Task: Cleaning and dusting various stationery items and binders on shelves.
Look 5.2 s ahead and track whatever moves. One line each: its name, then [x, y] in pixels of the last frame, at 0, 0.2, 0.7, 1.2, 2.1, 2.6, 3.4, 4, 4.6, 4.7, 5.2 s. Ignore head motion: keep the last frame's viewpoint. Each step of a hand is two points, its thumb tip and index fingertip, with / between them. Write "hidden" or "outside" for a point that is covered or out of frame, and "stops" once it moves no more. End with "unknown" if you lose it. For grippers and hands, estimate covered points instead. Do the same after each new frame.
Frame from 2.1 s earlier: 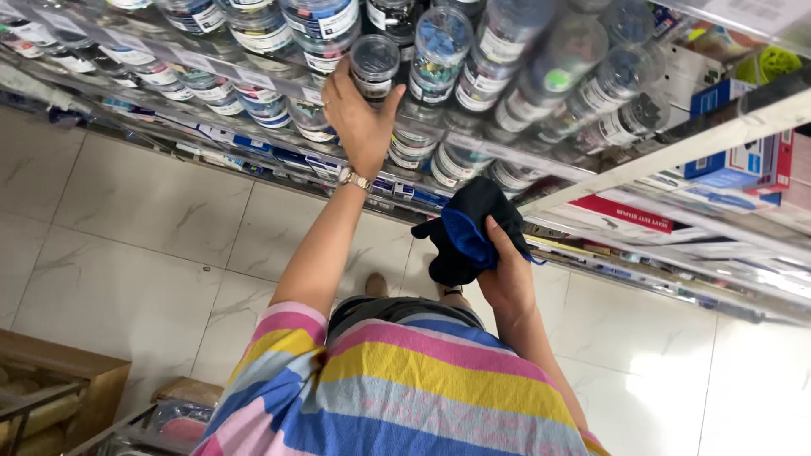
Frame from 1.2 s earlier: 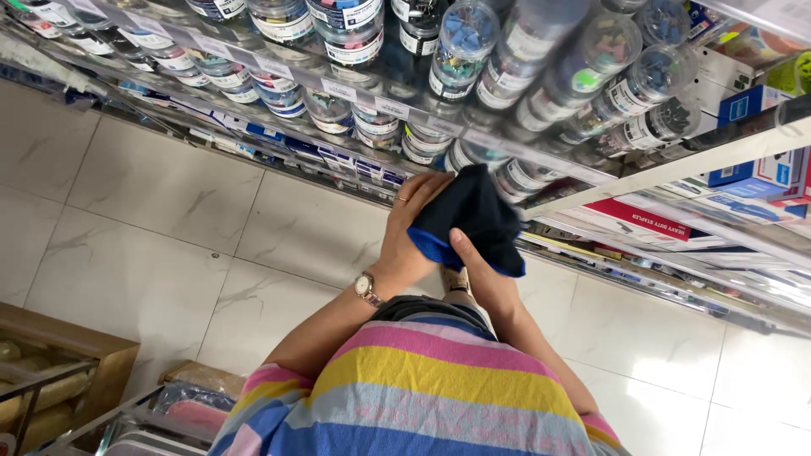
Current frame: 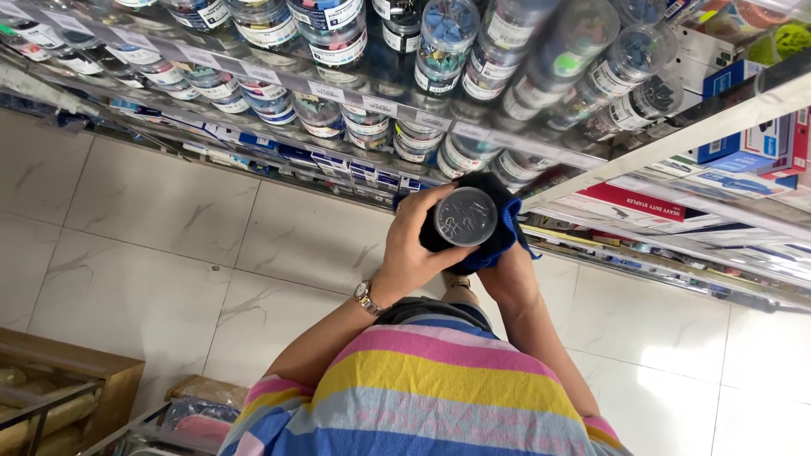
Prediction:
black and blue cleaning cloth: [497, 231] [474, 241] [472, 225] [478, 223] [477, 227] [487, 228] [485, 231] [428, 232] [369, 221] [361, 214] [345, 188]
small clear jar of black clips: [465, 218] [441, 197] [400, 47] outside hidden hidden hidden [472, 4] stops
left hand: [471, 244]/[449, 187] [451, 226]/[421, 170] [423, 83]/[367, 23] [454, 25]/outside [417, 158]/[382, 130] [438, 122]/[387, 97] [421, 164]/[383, 139] [382, 245]/[348, 233] [335, 223]/[302, 215] [318, 208]/[283, 200] [213, 85]/[133, 62]
right hand: [503, 215]/[477, 202] [474, 224]/[469, 203] [487, 221]/[483, 196] [491, 220]/[488, 200] [493, 223]/[491, 205] [504, 224]/[503, 204] [504, 224]/[499, 208] [436, 222]/[427, 210] [375, 209]/[368, 203] [365, 203]/[361, 198] [348, 175]/[341, 172]

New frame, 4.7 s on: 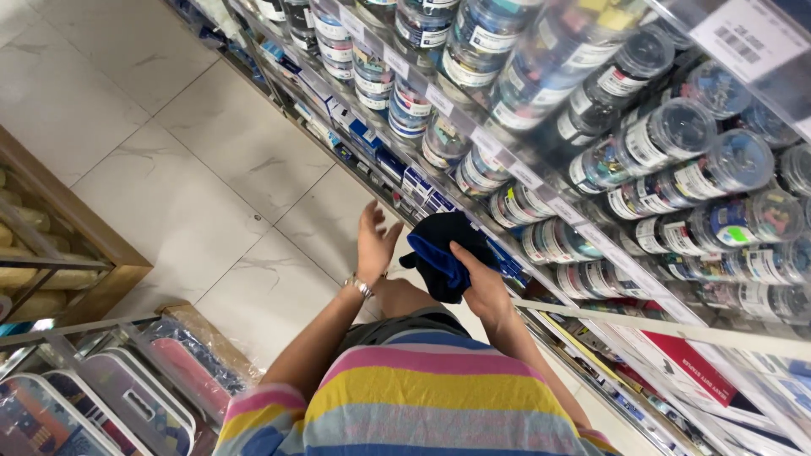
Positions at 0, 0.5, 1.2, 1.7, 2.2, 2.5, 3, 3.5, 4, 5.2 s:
black and blue cleaning cloth: [446, 255] [443, 225] [447, 226] [444, 221] [451, 229] [485, 158] [447, 157] [429, 130] [421, 134] [489, 227]
clear tub of blue and pink binder clips: [598, 25] [598, 25] [584, 80] [589, 101] [517, 137] [425, 131] [401, 127] [373, 102] [366, 117] [483, 106]
left hand: [401, 226]/[375, 203] [406, 98]/[357, 51] [637, 78]/[572, 12] [596, 125]/[557, 6] [511, 185]/[474, 61] [446, 170]/[368, 82] [431, 165]/[340, 87] [383, 136]/[348, 70] [384, 142]/[345, 72] [501, 165]/[433, 76]
right hand: [457, 248]/[452, 240] [454, 216]/[446, 209] [460, 202]/[455, 192] [462, 198]/[459, 189] [486, 194]/[476, 176] [520, 166]/[485, 161] [458, 126]/[424, 112] [390, 180]/[403, 123] [415, 146]/[417, 134] [511, 225]/[496, 202]

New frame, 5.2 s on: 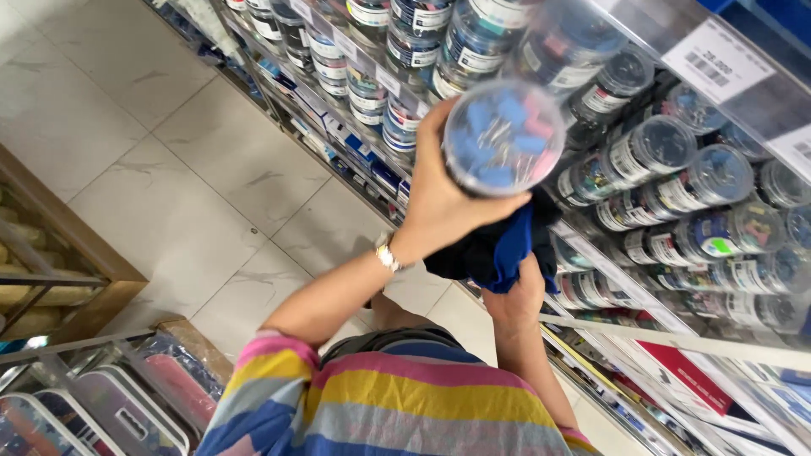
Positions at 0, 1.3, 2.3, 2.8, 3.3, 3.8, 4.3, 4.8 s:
black and blue cleaning cloth: [501, 247] [503, 243] [452, 219] [446, 204] [428, 181] [409, 147] [403, 135] [416, 152]
clear tub of blue and pink binder clips: [503, 138] [568, 9] [631, 120] stops
clear tub of teal and yellow binder clips: hidden hidden hidden hidden outside [346, 152] [367, 180] [334, 151]
left hand: [519, 194]/[450, 103] [611, 22]/outside unknown
right hand: [522, 245]/[507, 221] [514, 250]/[515, 223] [463, 222]/[461, 203] [455, 205]/[456, 185] [436, 195]/[441, 169] [392, 168]/[391, 149] [410, 142]/[395, 133] [419, 171]/[379, 144]

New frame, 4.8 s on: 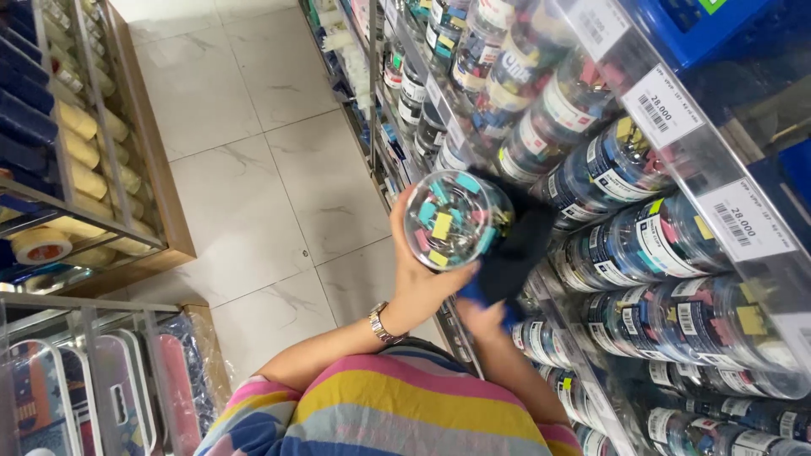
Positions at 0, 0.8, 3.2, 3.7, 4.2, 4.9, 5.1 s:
black and blue cleaning cloth: [513, 247] [504, 246] [481, 247] [462, 233] [441, 222] [493, 202] [475, 218]
clear tub of pale pink binder clips: hidden hidden hidden hidden [555, 7] [473, 64] [467, 104]
left hand: [478, 265]/[414, 187] [464, 235]/[414, 176] [500, 19]/outside unknown
right hand: [508, 265]/[482, 224] [465, 265]/[481, 235] [488, 235]/[483, 230] [471, 223]/[468, 216] [452, 211]/[454, 205] [474, 231]/[501, 224] [436, 203]/[452, 193]

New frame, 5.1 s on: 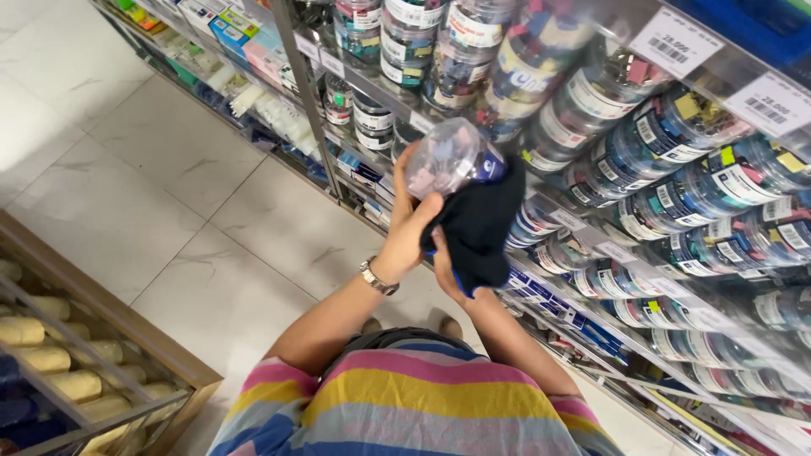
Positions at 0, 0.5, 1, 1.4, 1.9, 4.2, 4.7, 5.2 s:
black and blue cleaning cloth: [479, 228] [506, 197] [497, 222] [479, 243] [510, 198] [481, 238] [483, 244] [474, 247]
clear tub of pale pink binder clips: [450, 161] [448, 208] [452, 192] [453, 192] [471, 249] hidden hidden hidden
left hand: [440, 196]/[419, 142] [455, 255]/[426, 171] [484, 238]/[415, 166] [447, 223]/[423, 172] [485, 268]/[472, 213] unknown
right hand: [435, 236]/[442, 216] [486, 221]/[488, 165] [503, 211]/[471, 189] [444, 251]/[472, 217] [513, 194]/[502, 185] [505, 227]/[492, 218] [503, 236]/[492, 229] [494, 236]/[481, 232]

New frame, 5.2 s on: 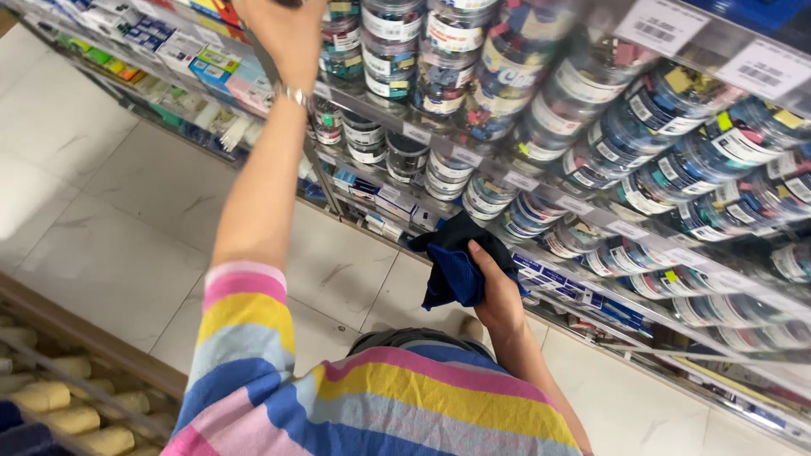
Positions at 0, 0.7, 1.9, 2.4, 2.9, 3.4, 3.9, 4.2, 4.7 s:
black and blue cleaning cloth: [457, 260] [429, 258] [414, 252] [404, 245] [395, 242] [369, 226] [401, 245] [415, 246] [416, 225]
clear tub of light blue binder clips: [289, 4] [380, 253] [388, 298] [348, 294] [368, 299] [397, 286] [346, 274] [330, 189] [370, 19]
left hand: outside [409, 292]/[359, 253] [436, 315]/[338, 301] [400, 297]/[299, 311] [405, 304]/[346, 287] [430, 301]/[349, 289] [392, 276]/[294, 284] [392, 211]/[272, 189] [417, 44]/[307, 7]
right hand: [475, 245]/[463, 244] [432, 290]/[435, 258] [416, 243]/[372, 263] [419, 273]/[404, 251] [394, 265]/[382, 246] [397, 208]/[375, 229] [396, 228]/[375, 237] [415, 213]/[397, 219] [423, 198]/[411, 204]

